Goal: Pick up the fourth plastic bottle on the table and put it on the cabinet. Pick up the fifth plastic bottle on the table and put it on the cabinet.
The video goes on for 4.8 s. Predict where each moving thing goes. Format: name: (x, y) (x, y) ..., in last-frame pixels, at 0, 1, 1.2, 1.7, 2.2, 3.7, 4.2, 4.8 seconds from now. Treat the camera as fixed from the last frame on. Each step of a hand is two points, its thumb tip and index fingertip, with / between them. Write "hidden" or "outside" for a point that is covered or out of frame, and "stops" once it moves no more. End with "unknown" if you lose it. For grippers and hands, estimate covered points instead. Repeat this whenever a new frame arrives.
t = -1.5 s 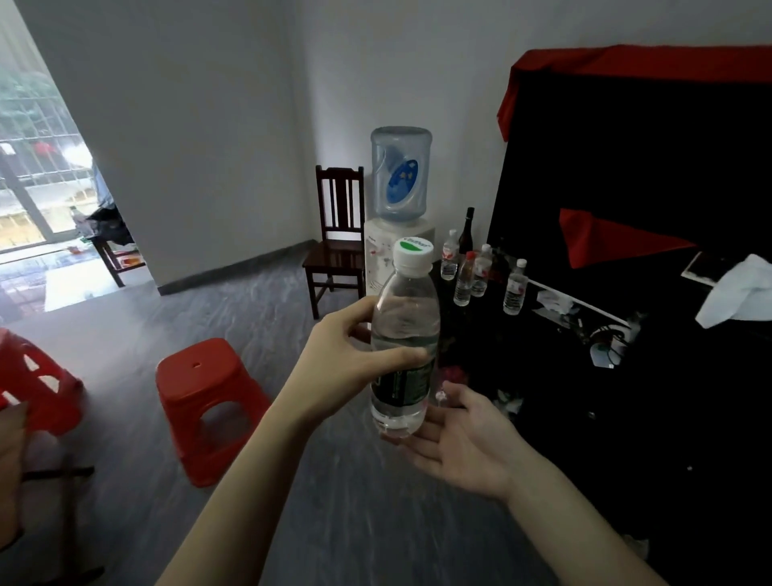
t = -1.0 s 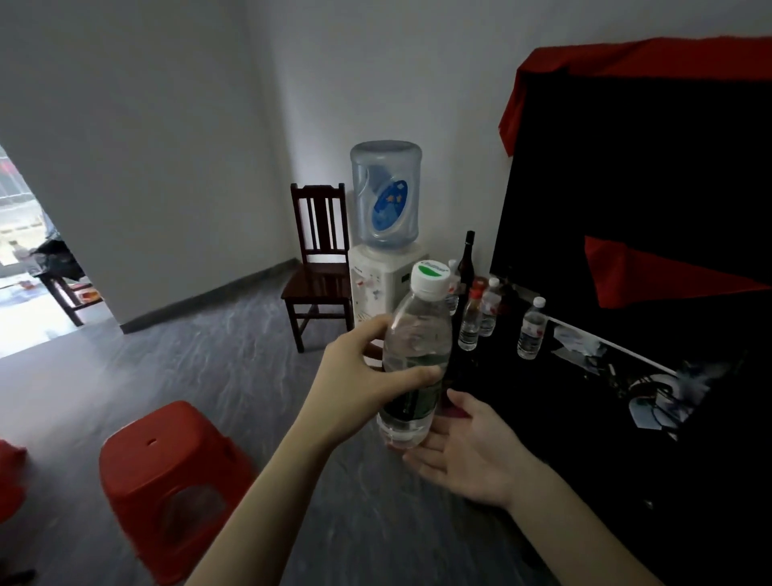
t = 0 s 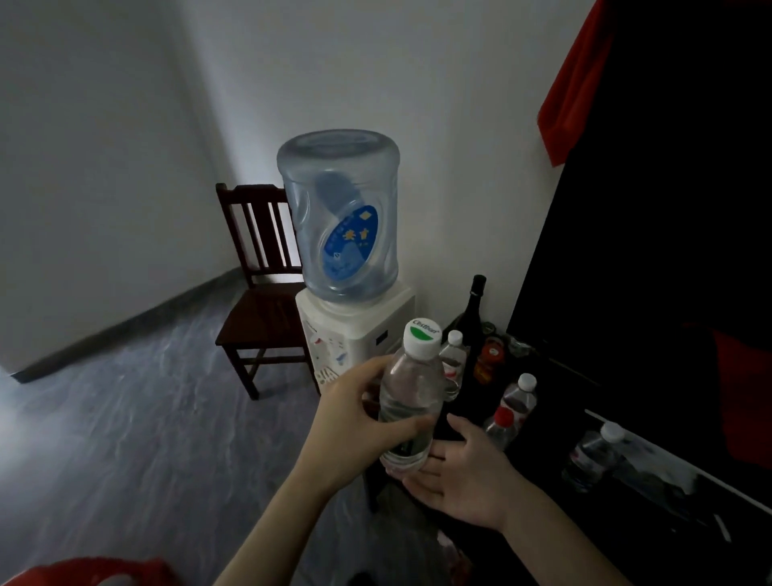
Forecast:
green-label plastic water bottle: (411, 400) (420, 404) (418, 412) (425, 418) (431, 416) (424, 390) (424, 390) hidden
left hand: (427, 422)/(417, 366) (418, 391)/(422, 369) (419, 398)/(421, 378) (424, 404)/(428, 382) (424, 408)/(432, 381) (548, 389)/(562, 324) outside/(711, 542) unknown
right hand: (444, 418)/(405, 451) (438, 406)/(413, 412) (449, 417)/(420, 423) (447, 413)/(424, 421) (451, 403)/(430, 413) (581, 392)/(633, 350) outside unknown

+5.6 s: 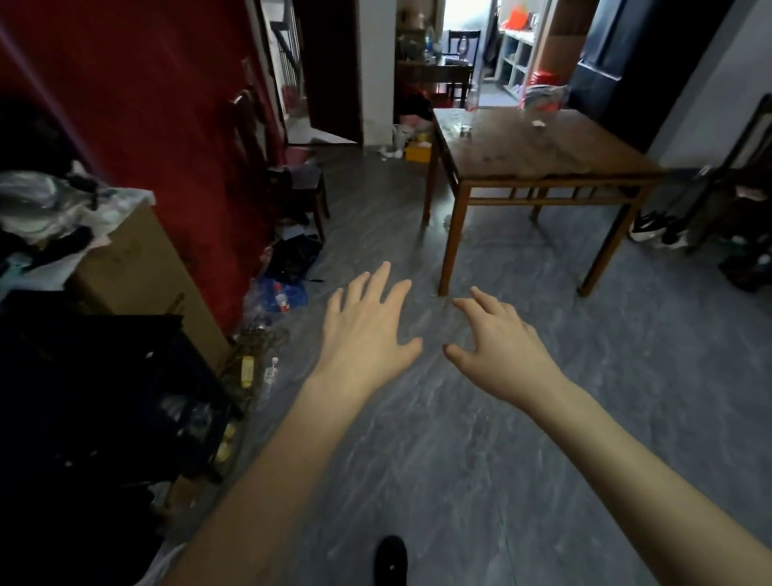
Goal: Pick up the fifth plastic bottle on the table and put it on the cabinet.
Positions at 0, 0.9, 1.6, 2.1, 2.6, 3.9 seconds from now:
left hand: (424, 332)/(408, 269) (456, 200)/(445, 173) (440, 153)/(428, 134) (406, 126)/(399, 110) (405, 114)/(400, 100) (423, 94)/(428, 88)
right hand: (441, 343)/(453, 296) (470, 207)/(476, 189) (452, 157)/(456, 141) (416, 126)/(422, 111) (415, 115)/(421, 106) (434, 102)/(446, 101)

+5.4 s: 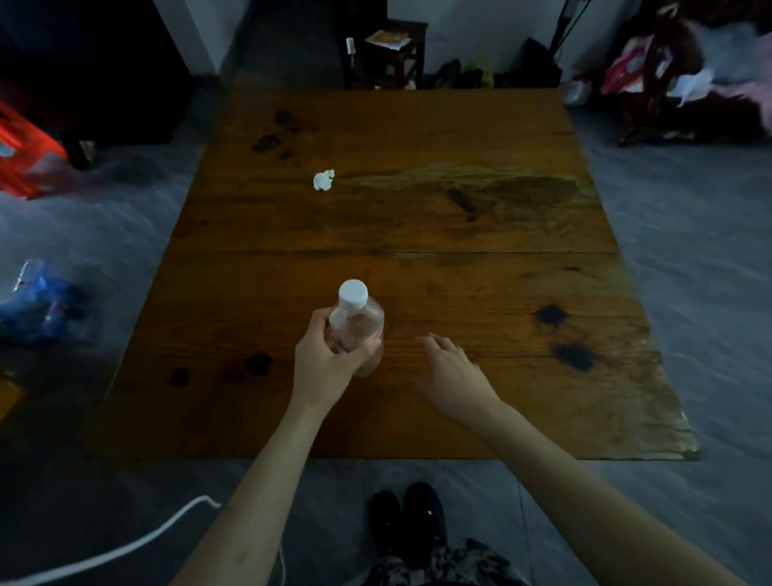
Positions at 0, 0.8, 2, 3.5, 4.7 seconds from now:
red-label clear plastic bottle with white cap: (357, 331) (571, 342) hidden hidden hidden
left hand: (378, 343)/(351, 309) (586, 383)/(605, 300) unknown
right hand: (408, 377)/(415, 332) (592, 372)/(519, 372) outside unknown

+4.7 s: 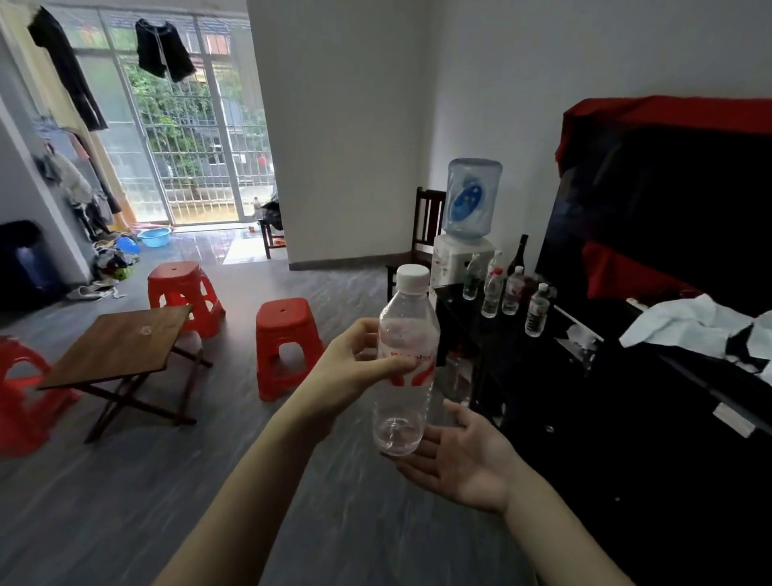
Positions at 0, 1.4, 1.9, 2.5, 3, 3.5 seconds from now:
red-label clear plastic bottle with white cap: (405, 365) (408, 219) (460, 222) (503, 263) (513, 295) (518, 310)
left hand: (422, 367)/(403, 328) (410, 218)/(411, 211) (459, 221)/(463, 216) (502, 263)/(509, 258) (510, 297)/(519, 294) (513, 312)/(524, 307)
right hand: (437, 403)/(394, 434) (423, 246)/(406, 258) (472, 248)/(454, 257) (512, 293)/(494, 295) (523, 327)/(510, 328) (523, 330)/(514, 326)

